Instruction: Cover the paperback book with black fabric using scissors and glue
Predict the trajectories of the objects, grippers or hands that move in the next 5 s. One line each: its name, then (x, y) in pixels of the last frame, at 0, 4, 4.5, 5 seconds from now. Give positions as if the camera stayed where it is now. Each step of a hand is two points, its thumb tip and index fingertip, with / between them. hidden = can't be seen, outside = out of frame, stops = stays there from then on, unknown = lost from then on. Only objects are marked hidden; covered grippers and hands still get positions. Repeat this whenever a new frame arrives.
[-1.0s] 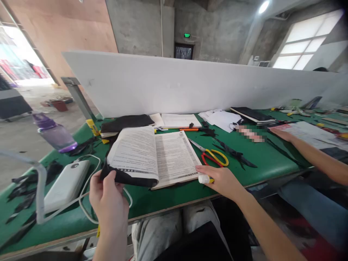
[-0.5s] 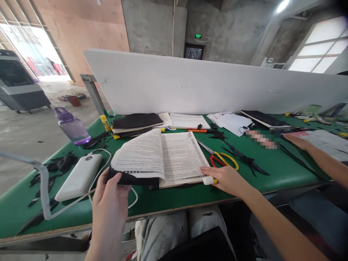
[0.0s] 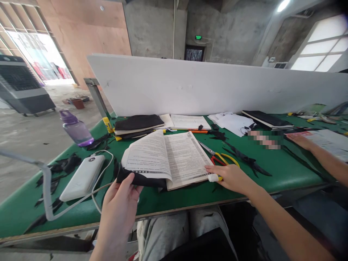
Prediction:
paperback book: (167, 159) (193, 159) (189, 160) (182, 162)
black fabric cover: (140, 179) (188, 157) (185, 158) (178, 160)
yellow and white glue stick: (215, 178) hidden hidden outside
left hand: (133, 171)/(135, 164) (219, 180)/(223, 169) (227, 179)/(227, 175) (207, 196)/(213, 189)

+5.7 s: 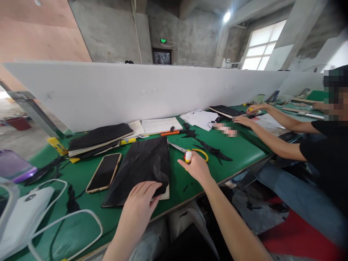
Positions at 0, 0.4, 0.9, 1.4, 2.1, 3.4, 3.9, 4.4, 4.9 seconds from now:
left hand: (157, 194)/(161, 186) (156, 192)/(161, 187) (150, 191)/(157, 185) (153, 190)/(158, 185) (152, 189)/(158, 182) (154, 187)/(162, 171) (160, 188)/(162, 172) (156, 190)/(165, 176) (156, 190)/(165, 177)
right hand: (180, 160)/(187, 157) (190, 168)/(188, 166) (157, 156)/(165, 150) (159, 160)/(162, 155) (159, 154)/(159, 155) (160, 154)/(157, 155) (158, 154)/(160, 159) (161, 156)/(164, 160) (164, 146)/(165, 148)

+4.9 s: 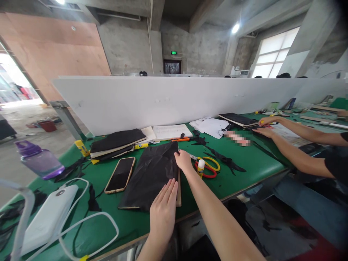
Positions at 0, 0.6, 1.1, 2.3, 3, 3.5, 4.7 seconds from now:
left hand: (171, 196)/(179, 183) (173, 199)/(180, 187) (174, 199)/(181, 188) stops
right hand: (176, 152)/(176, 155) (174, 152)/(177, 151) (176, 153)/(178, 152) (175, 147)/(178, 145) (177, 145)/(179, 145) (177, 146)/(180, 145) (176, 146)/(177, 146)

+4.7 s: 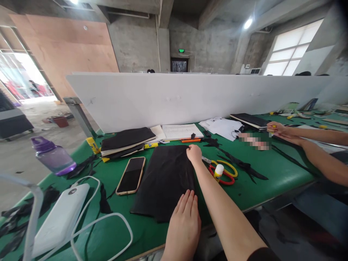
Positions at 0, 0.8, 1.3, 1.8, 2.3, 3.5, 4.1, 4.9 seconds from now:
black fabric cover: (165, 180) (166, 180) (168, 180) (167, 180) (167, 180) (172, 178) (175, 174) (176, 169)
left hand: (194, 211)/(199, 197) (206, 223)/(199, 200) (215, 239)/(204, 209) (165, 221)/(170, 202) (167, 222)/(173, 208) (161, 214)/(169, 207) (191, 218)/(187, 191) (200, 197)/(195, 197)
right hand: (188, 147)/(189, 147) (176, 154)/(184, 147) (177, 154)/(181, 146) (185, 162)/(179, 153) (195, 224)/(191, 211) (201, 202)/(196, 204) (205, 191)/(203, 193) (233, 188)/(230, 181)

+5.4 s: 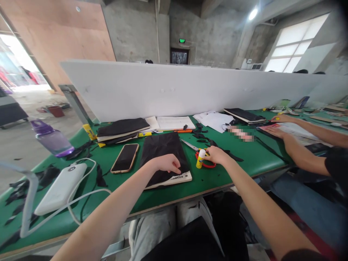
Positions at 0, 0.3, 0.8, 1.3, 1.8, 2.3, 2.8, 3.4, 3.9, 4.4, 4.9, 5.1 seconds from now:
black fabric cover: (163, 151) (162, 150) (162, 150) (162, 150) (162, 150) hidden hidden (162, 151) (160, 153) (159, 154) (159, 151) (148, 151)
scissors with red and yellow handles: (202, 154) (203, 152) (216, 142) (227, 179) (206, 182) (200, 180) (197, 178) (197, 179) (203, 179) (208, 183) (232, 188) (225, 191)
right hand: (203, 158)/(208, 157) (204, 155)/(207, 152) (215, 148)/(222, 145) (227, 183)/(230, 174) (212, 188)/(210, 176) (204, 183)/(202, 170) (200, 184)/(199, 169) (203, 183)/(200, 169) (210, 181)/(207, 169) (215, 184)/(210, 174) (235, 193)/(236, 179) (227, 197)/(229, 182)

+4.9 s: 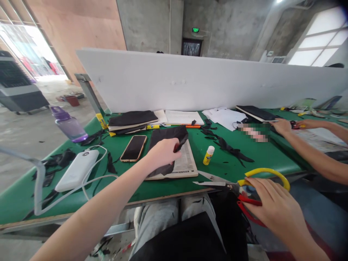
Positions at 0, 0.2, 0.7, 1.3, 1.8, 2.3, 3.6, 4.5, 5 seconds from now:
paperback book: (173, 154) (172, 155) (162, 154) (153, 153) stops
black fabric cover: (167, 144) (157, 143) (131, 151) (98, 160) (96, 157) (95, 157) (98, 163) (100, 162) (101, 161)
scissors with red and yellow handles: (242, 188) (234, 191) (184, 180) (165, 186) (159, 188) (155, 193) (155, 182) stops
left hand: (179, 153)/(178, 151) (159, 144)/(157, 144) unknown
right hand: (245, 193)/(247, 180) (236, 197)/(239, 182) (187, 189)/(189, 175) (170, 192)/(171, 180) (164, 197)/(165, 182) (159, 202)/(163, 188) (158, 191)/(161, 176) stops

